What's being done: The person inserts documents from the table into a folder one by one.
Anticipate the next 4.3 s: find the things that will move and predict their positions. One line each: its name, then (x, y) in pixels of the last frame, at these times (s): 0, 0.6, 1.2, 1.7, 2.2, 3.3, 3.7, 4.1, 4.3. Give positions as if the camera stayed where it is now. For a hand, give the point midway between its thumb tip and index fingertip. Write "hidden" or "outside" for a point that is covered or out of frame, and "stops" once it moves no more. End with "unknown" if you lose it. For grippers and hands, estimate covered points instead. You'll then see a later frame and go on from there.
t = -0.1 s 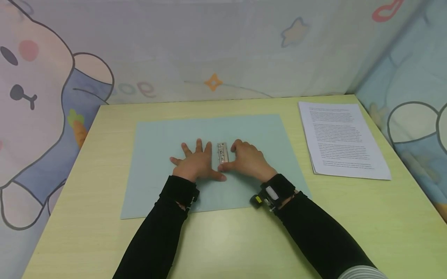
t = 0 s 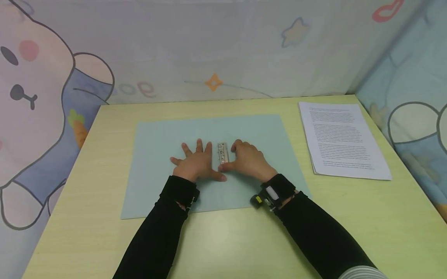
right hand: (232, 158) (231, 158) (231, 158) (232, 157) (232, 151) (240, 160) (240, 160) (264, 159) unknown

